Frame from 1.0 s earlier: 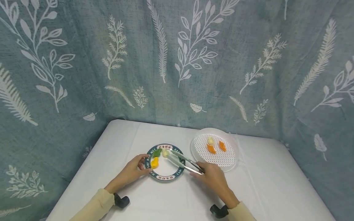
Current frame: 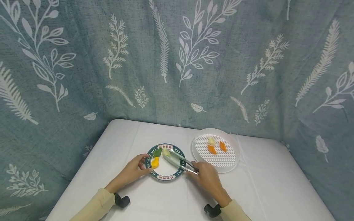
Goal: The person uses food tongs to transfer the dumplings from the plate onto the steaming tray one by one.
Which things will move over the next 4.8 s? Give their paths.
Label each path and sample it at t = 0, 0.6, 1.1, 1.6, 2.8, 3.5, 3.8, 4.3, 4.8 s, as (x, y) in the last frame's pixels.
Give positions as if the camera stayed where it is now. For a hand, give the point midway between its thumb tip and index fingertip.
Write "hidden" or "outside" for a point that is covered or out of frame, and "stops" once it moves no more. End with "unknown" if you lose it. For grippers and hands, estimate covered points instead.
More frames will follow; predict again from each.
metal tongs with pale green tips: (182, 162) (181, 162) (186, 161) (194, 159) (216, 157) (220, 158) stops
cream white dumpling: (166, 153) (166, 152) (172, 149) (181, 147) (201, 143) (206, 145) (205, 147) stops
right hand: (192, 169) (190, 169) (196, 166) (205, 164) (225, 162) (230, 162) (228, 162) (227, 163) (229, 160)

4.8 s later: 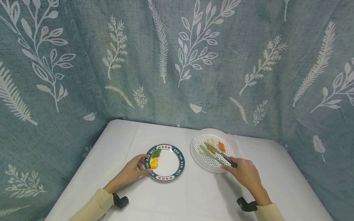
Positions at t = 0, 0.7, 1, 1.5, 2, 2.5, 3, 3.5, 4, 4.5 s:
metal tongs with pale green tips: (218, 156) (204, 158) (192, 161) (179, 170) (174, 171) (178, 169) (172, 171) (179, 170) stops
yellow dumpling: (154, 163) (154, 163) (154, 163) (154, 163) (155, 162) (156, 160) (157, 160) (161, 159) stops
right hand: (228, 160) (214, 162) (204, 166) (191, 175) (187, 177) (190, 174) (184, 175) (191, 176) (190, 178) (189, 174)

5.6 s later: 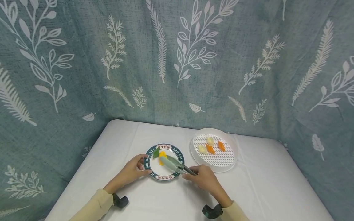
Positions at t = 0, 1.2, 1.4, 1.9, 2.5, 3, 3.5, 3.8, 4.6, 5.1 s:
metal tongs with pale green tips: (179, 166) (191, 163) (198, 161) (215, 160) (228, 163) (230, 165) (230, 164) (227, 159) (194, 158) (182, 155)
yellow dumpling: (162, 158) (174, 150) (181, 146) (197, 145) (210, 146) (211, 152) (211, 157) stops
right hand: (188, 172) (202, 167) (208, 165) (224, 164) (237, 168) (240, 170) (239, 168) (237, 164) (205, 162) (194, 159)

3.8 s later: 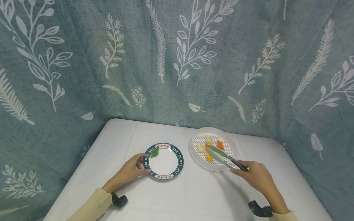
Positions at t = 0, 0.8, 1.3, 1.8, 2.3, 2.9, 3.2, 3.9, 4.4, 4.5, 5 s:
metal tongs with pale green tips: (226, 159) (193, 157) (181, 154) (176, 152) (174, 151) (174, 154) (171, 155) (173, 156) (183, 155) (185, 155) (204, 153)
green dumpling: (155, 152) (155, 152) (155, 152) (155, 152) (155, 152) (156, 151) (156, 151) (158, 150) (168, 148) (170, 147) (187, 142)
right hand: (236, 164) (204, 161) (193, 158) (188, 157) (187, 155) (186, 155) (183, 156) (185, 157) (194, 159) (196, 158) (213, 157)

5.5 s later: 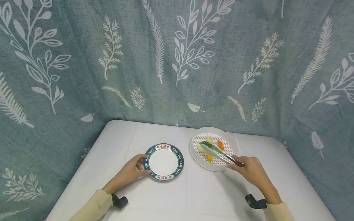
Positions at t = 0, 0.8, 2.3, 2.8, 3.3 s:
metal tongs with pale green tips: (223, 156) (235, 158) (227, 156) (215, 161) (204, 168)
green dumpling: (206, 144) (221, 148) (220, 152) stops
right hand: (232, 159) (244, 161) (236, 161) (224, 165) (213, 172)

